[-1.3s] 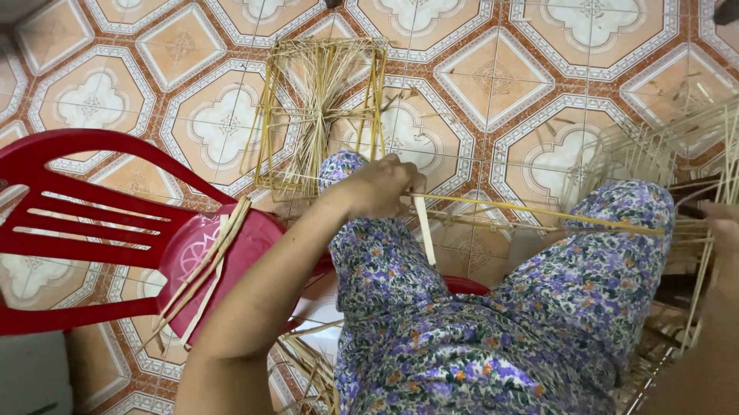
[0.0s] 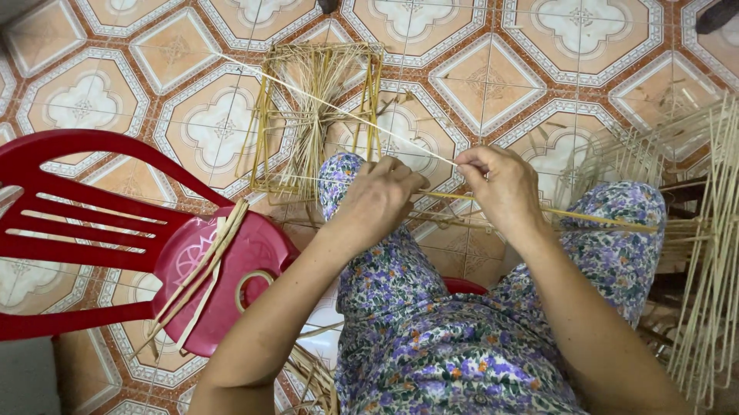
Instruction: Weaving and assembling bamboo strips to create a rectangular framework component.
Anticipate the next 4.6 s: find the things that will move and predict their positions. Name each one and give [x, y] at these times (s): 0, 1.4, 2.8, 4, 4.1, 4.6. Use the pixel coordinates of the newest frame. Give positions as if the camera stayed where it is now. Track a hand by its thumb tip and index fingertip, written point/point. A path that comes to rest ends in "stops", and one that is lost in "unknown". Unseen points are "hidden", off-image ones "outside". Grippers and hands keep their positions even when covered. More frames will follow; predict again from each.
flat pale wrapping strip: hidden [450, 226] [456, 156] [454, 133] [451, 141] [440, 230]
thin bamboo strip: [337, 108] [315, 180] stops
left hand: [408, 198]/[421, 184] [429, 191]/[425, 183] [437, 193]/[432, 190] [437, 193]/[431, 182] [436, 193]/[431, 182] [464, 193]/[448, 202]
right hand: [462, 169]/[461, 160] [441, 190]/[441, 179] [528, 168]/[476, 171] [445, 229]/[454, 189] [437, 221]/[449, 178] [436, 224]/[425, 229]

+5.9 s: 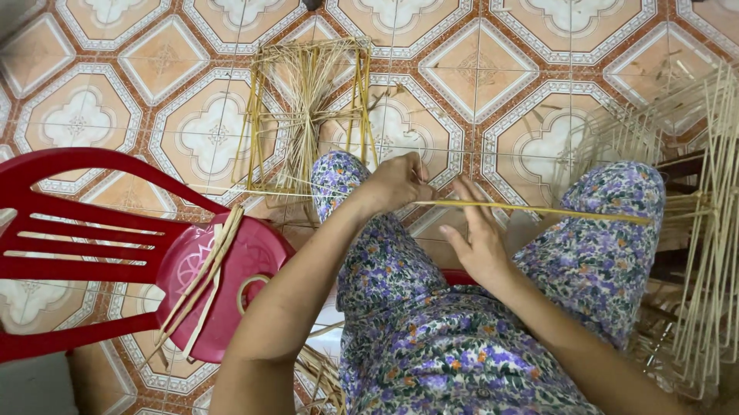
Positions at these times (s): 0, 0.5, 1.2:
flat pale wrapping strip: [423, 173] [481, 225] [497, 187]
left hand: [431, 196]/[420, 183] [410, 179]/[404, 116] [422, 187]/[429, 180]
right hand: [440, 224]/[454, 184] [476, 216]/[455, 223] [471, 141]/[450, 149]

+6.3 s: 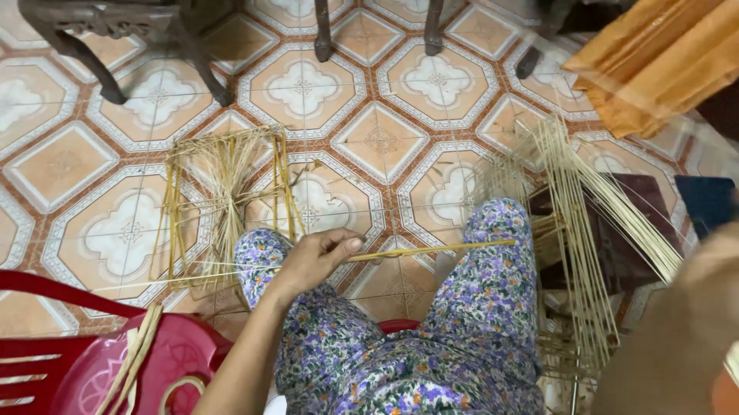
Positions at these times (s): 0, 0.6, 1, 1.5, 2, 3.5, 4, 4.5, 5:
flat pale wrapping strip: hidden hidden hidden hidden hidden [430, 195] [392, 184] [403, 208] [365, 277]
thin bamboo strip: [196, 278] [198, 273] [211, 272] [207, 278] [208, 275] [205, 270] [205, 275] stops
thin bamboo strip: [658, 111] [390, 242] [366, 311] [348, 323] [371, 282] [378, 241] [445, 240] [424, 244] [425, 245]
left hand: [358, 245]/[359, 240] [347, 225]/[364, 242] [347, 228]/[363, 239] [348, 234]/[365, 246] [334, 215]/[355, 229] [357, 254]/[361, 245] [359, 250]/[360, 242] [364, 246]/[349, 241] [349, 258]/[356, 259]
right hand: outside/[726, 214] [485, 217]/[474, 215] [377, 257]/[364, 254] [353, 282]/[350, 283] [380, 299]/[381, 298] [384, 230]/[379, 225] [367, 249]/[366, 233] [387, 273]/[384, 265] [373, 291]/[372, 285]

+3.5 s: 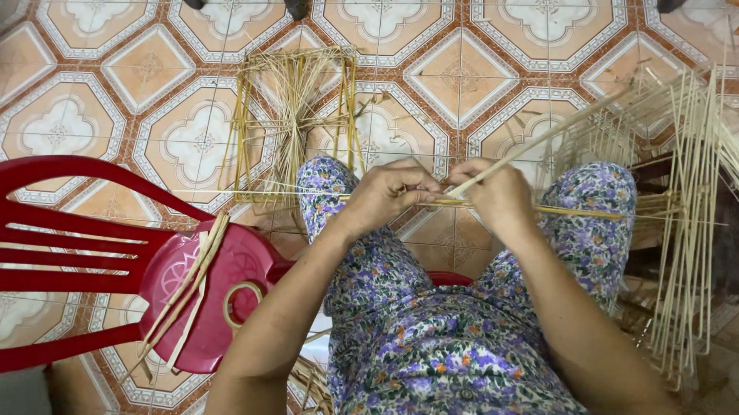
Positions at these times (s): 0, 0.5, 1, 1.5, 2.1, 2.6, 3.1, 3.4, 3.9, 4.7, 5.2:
flat pale wrapping strip: [525, 148] [484, 130] [492, 158] [433, 228] [458, 198] [475, 241] [451, 200] [448, 238] [457, 242] [465, 185] [460, 231]
thin bamboo strip: [456, 191] [536, 200] [509, 202] [510, 203] [509, 203] [513, 200] [514, 200] [516, 198] [496, 179] [464, 149] [466, 141]
left hand: [434, 201]/[439, 192] [436, 197]/[438, 188] [440, 195]/[424, 187] [421, 204]/[428, 207] [438, 199]/[428, 195] [440, 216]/[445, 203] [433, 197]/[434, 197] [451, 191]/[443, 197] [460, 182]/[455, 187] [449, 195]/[443, 184] [450, 188]/[452, 185]
right hand: [462, 180]/[458, 175] [442, 198]/[443, 181] [460, 226]/[458, 217] [439, 242]/[439, 236] [454, 238]/[449, 219] [473, 217]/[458, 216] [457, 232]/[452, 213] [450, 233]/[444, 231] [459, 240]/[447, 241] [486, 224]/[470, 216] [464, 231]/[460, 222]

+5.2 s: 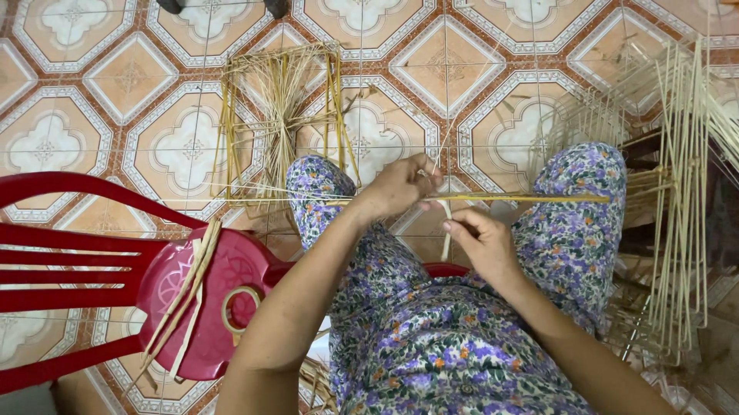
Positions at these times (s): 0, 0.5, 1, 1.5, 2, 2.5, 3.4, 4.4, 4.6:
yellow rectangular frame: [469, 197] [469, 198] [465, 210] [463, 218] [467, 222] [465, 210] [465, 198] stops
flat pale wrapping strip: [448, 226] [478, 238] [473, 251] [465, 262] [466, 265] [497, 213] [481, 182] [440, 222] [446, 229]
thin bamboo strip: [273, 201] [255, 197] [246, 204] [247, 208] [254, 210] [258, 199] [258, 189] [255, 191] [253, 193]
thin bamboo strip: [448, 136] [437, 177] [448, 201] [448, 209] [473, 208] [479, 218] [452, 169] stops
left hand: [435, 184]/[437, 181] [402, 188]/[408, 188] [400, 205]/[394, 206] [414, 211]/[417, 207] [455, 210]/[452, 207] [430, 196]/[445, 203] [428, 198]/[438, 185] [422, 211]/[432, 199] [417, 210]/[434, 190]
right hand: [451, 226]/[448, 217] [470, 227]/[464, 228] [471, 249]/[464, 250] [472, 263]/[461, 263] [476, 272]/[466, 275] [498, 204]/[471, 202] [481, 164]/[458, 166] [443, 226]/[447, 217] [446, 236]/[451, 232]

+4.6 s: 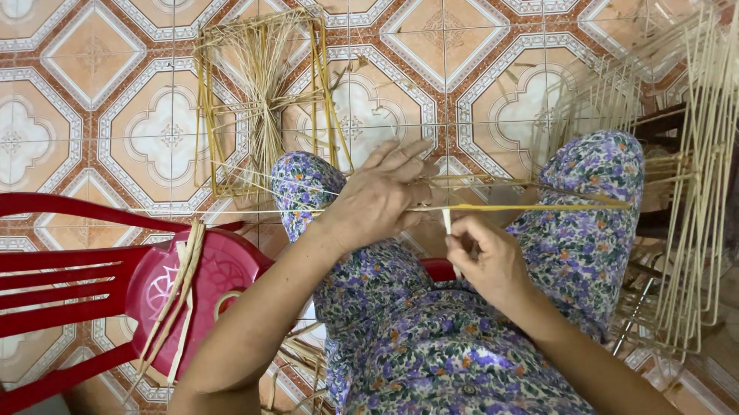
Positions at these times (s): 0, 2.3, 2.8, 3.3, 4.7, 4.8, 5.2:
yellow rectangular frame: [473, 205] [444, 207] stops
flat pale wrapping strip: [449, 233] hidden hidden hidden [426, 233] [426, 231] hidden
thin bamboo strip: [237, 212] [245, 217] [246, 219] [253, 216] [243, 217] stops
thin bamboo strip: [456, 176] [307, 194] [307, 195] [309, 193] [301, 192] stops
left hand: [418, 218]/[435, 196] [439, 207]/[425, 210] [435, 209]/[418, 210] [437, 207]/[421, 210] [435, 207]/[423, 208] [436, 206]/[425, 208] [435, 207]/[426, 202]

